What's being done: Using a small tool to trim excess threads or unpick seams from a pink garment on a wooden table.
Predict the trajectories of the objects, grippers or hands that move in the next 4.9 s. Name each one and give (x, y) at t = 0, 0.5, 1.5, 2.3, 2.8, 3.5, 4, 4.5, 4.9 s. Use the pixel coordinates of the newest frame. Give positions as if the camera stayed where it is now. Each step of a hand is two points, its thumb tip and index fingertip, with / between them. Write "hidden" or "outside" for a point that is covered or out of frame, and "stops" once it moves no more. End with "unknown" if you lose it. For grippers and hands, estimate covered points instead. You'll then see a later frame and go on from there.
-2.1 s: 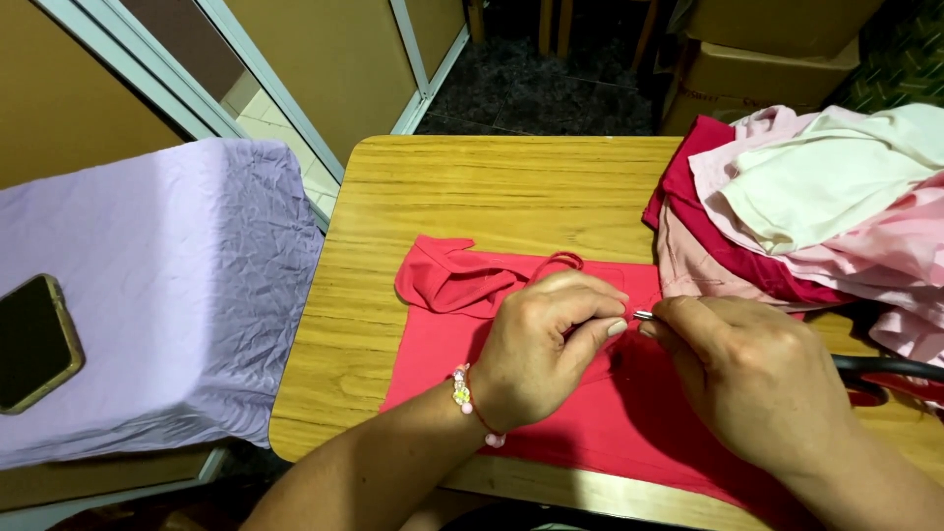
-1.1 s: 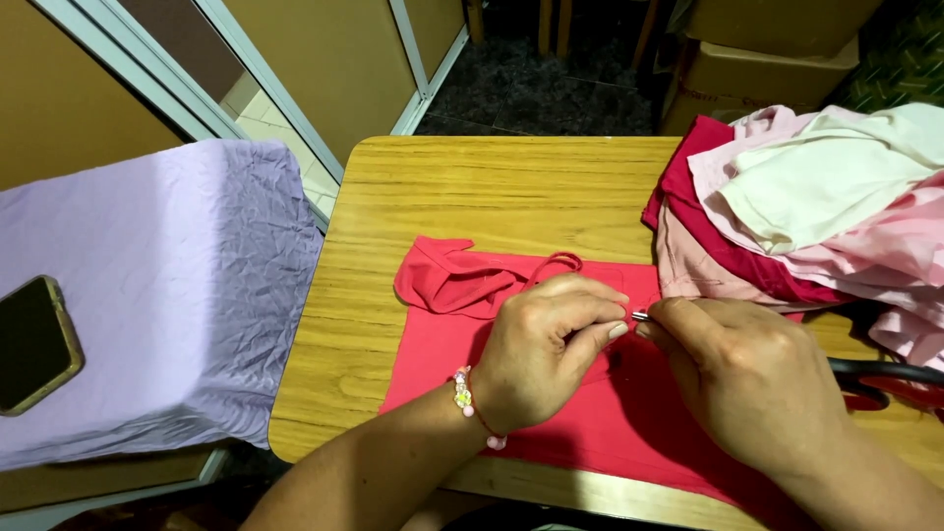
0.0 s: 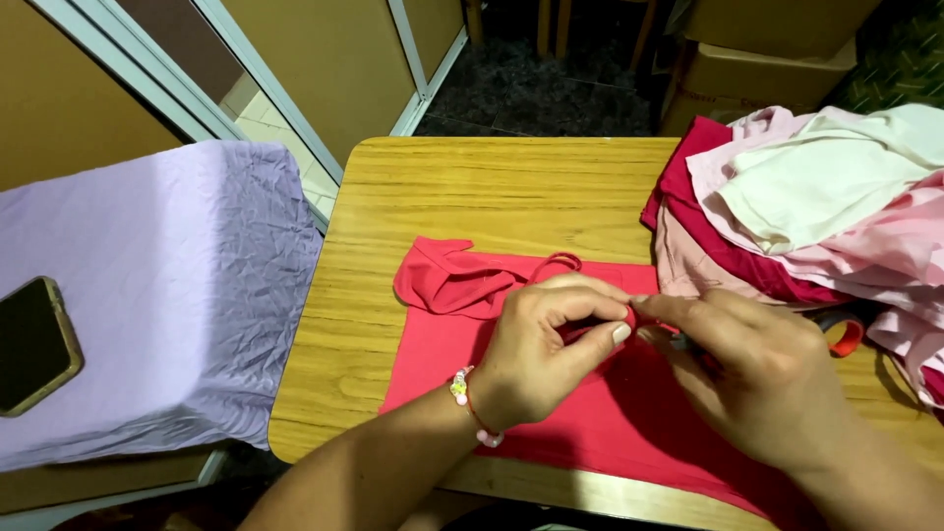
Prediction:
scissors with black and red handles: (819, 324) (827, 318) (846, 356) (844, 357) (839, 359) (828, 343) (801, 323) (807, 317) (813, 318)
right hand: (657, 340)/(650, 309) (670, 334)/(655, 321) (654, 327)/(664, 320) (653, 327)/(664, 327) (653, 326)/(661, 322) (651, 332)/(651, 317) (665, 335)/(679, 297) (649, 333)/(650, 319) (661, 328)/(661, 319)

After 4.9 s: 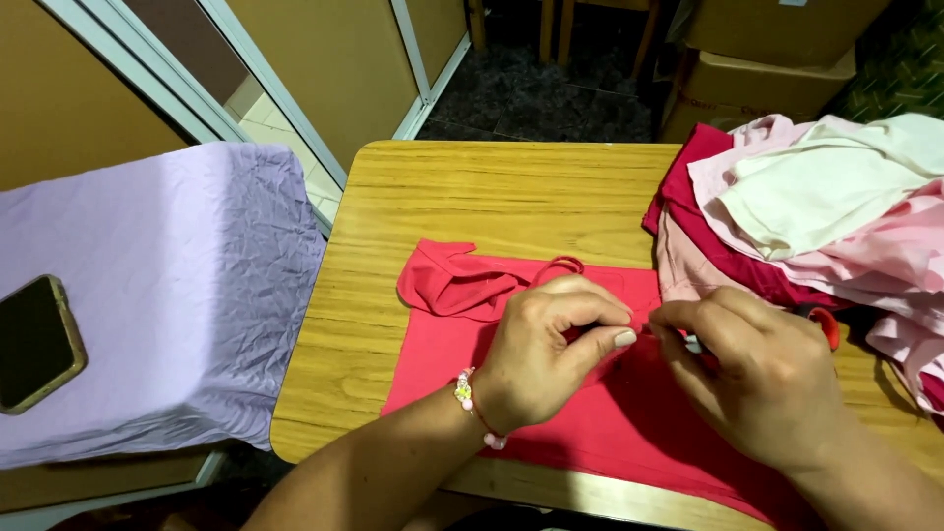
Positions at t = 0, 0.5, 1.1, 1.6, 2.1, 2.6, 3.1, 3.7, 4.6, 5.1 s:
scissors with black and red handles: (811, 322) (855, 349) (852, 363) (825, 320) (840, 349) (838, 352) (835, 354) (834, 355) stops
left hand: (633, 333)/(632, 329) (622, 320)/(622, 319) (626, 327)/(627, 323) (616, 317)/(620, 319) (620, 322)/(625, 323) (623, 326)/(629, 329) (625, 328)/(629, 329) stops
right hand: (662, 330)/(662, 321) (693, 325)/(662, 299) (663, 330)/(666, 320) (703, 327)/(654, 293) (669, 332)/(656, 311) (654, 336)/(657, 328) stops

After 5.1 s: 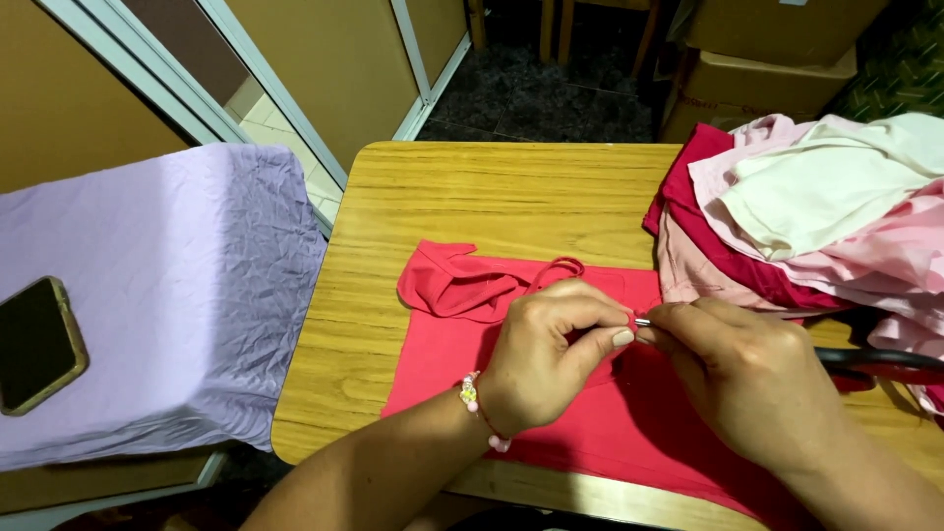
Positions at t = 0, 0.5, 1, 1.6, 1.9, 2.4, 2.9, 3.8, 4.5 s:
scissors with black and red handles: (829, 358) (824, 345) (838, 353) (838, 358) (837, 358) (833, 363) (832, 365) (837, 328) (852, 319)
right hand: (653, 335)/(653, 328) (651, 341)/(649, 326) (649, 336)/(664, 319) (650, 333)/(666, 327) (655, 331)/(662, 326) (651, 334)/(660, 331) (659, 336)/(659, 331) (651, 350)/(657, 307) (680, 314)/(684, 306)

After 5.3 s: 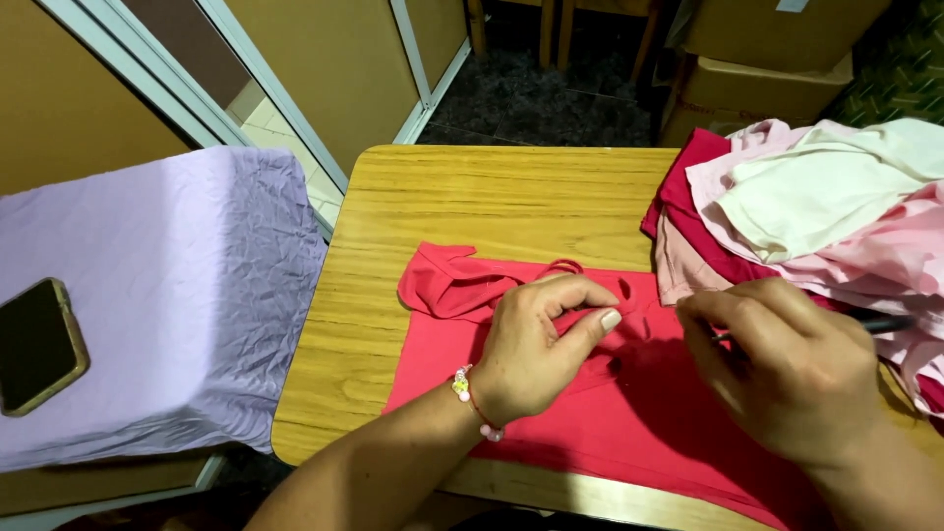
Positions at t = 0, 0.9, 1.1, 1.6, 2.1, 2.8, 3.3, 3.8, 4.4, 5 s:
scissors with black and red handles: (855, 322) (849, 327) (867, 341) (848, 370) (840, 371) (837, 374) (861, 359) (849, 365) (843, 367) (836, 348)
left hand: (611, 314)/(615, 319) (615, 318)/(624, 318) (621, 318)/(630, 313) (620, 319)/(628, 315) (624, 324)/(633, 319) (631, 331)/(641, 326) (630, 329)/(639, 316) (629, 327)/(638, 319) (628, 327)/(642, 322) (633, 336)/(644, 331)
right hand: (690, 307)/(693, 302) (676, 311)/(677, 294) (715, 292)/(711, 228) (661, 333)/(660, 318) (657, 334)/(657, 319) (659, 332)/(660, 322) (668, 326)/(679, 309) (656, 333)/(662, 321) (655, 330)/(667, 321) (652, 341)/(664, 330)

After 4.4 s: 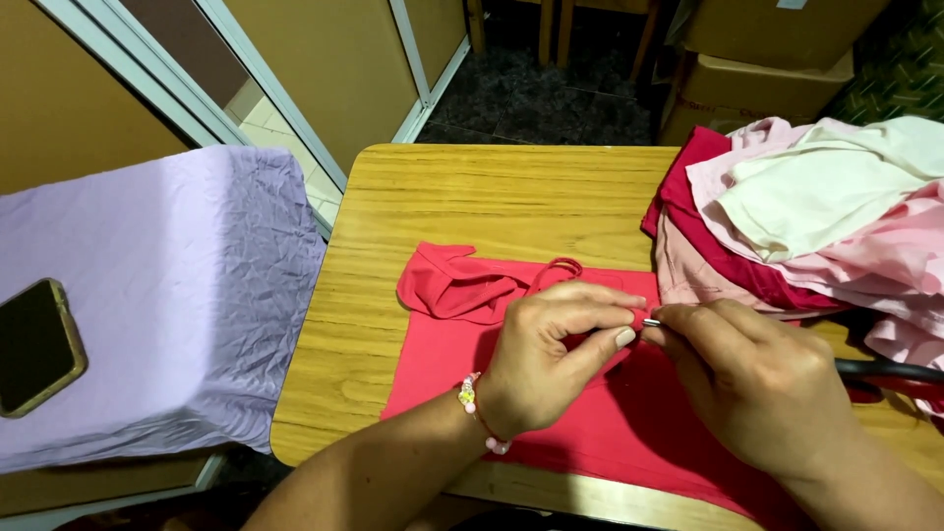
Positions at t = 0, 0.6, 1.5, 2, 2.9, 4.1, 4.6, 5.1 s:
scissors with black and red handles: (847, 369) (840, 349) (827, 329) (858, 324) (880, 322) (866, 353) (852, 381) (846, 382)
right hand: (657, 331)/(668, 322) (653, 342)/(666, 331) (658, 338)/(654, 322) (695, 308)/(692, 302) (722, 286)/(715, 297) (723, 312)/(684, 265) (668, 335)/(653, 305) (664, 339)/(651, 305)

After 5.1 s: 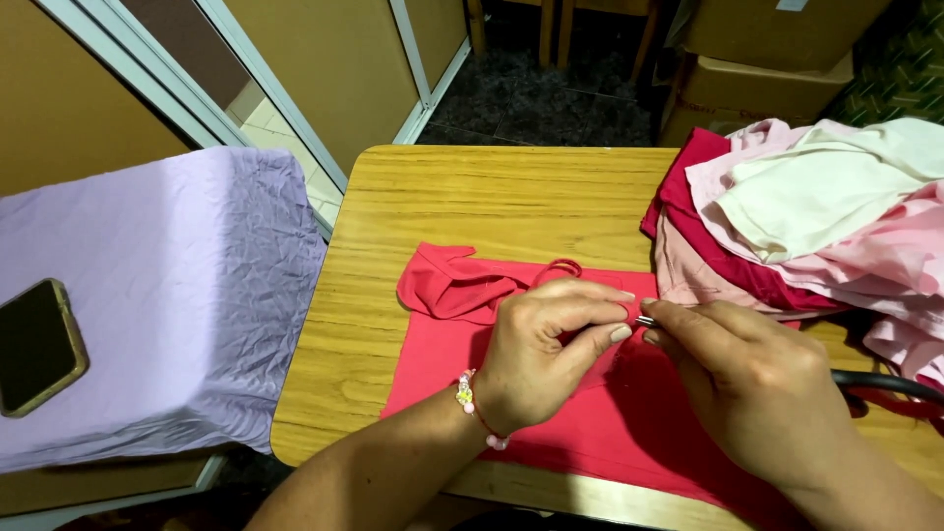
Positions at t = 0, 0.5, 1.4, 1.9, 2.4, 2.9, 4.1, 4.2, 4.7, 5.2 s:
scissors with black and red handles: (844, 381) (838, 381) (847, 378) (843, 379) (826, 372) (828, 355) (838, 339) (830, 338) (815, 325) (862, 325)
coral pink garment with straps: (599, 369) (600, 370) (601, 370) (605, 374) (581, 379) (581, 370) (593, 366) stops
right hand: (663, 338)/(650, 305) (660, 337)/(649, 303) (655, 340)/(653, 302) (655, 337)/(650, 306) (658, 343)/(652, 314) (637, 341)/(646, 300) (661, 339)/(661, 312) (644, 344)/(652, 316) (641, 330)/(644, 322) (684, 302)/(692, 305)

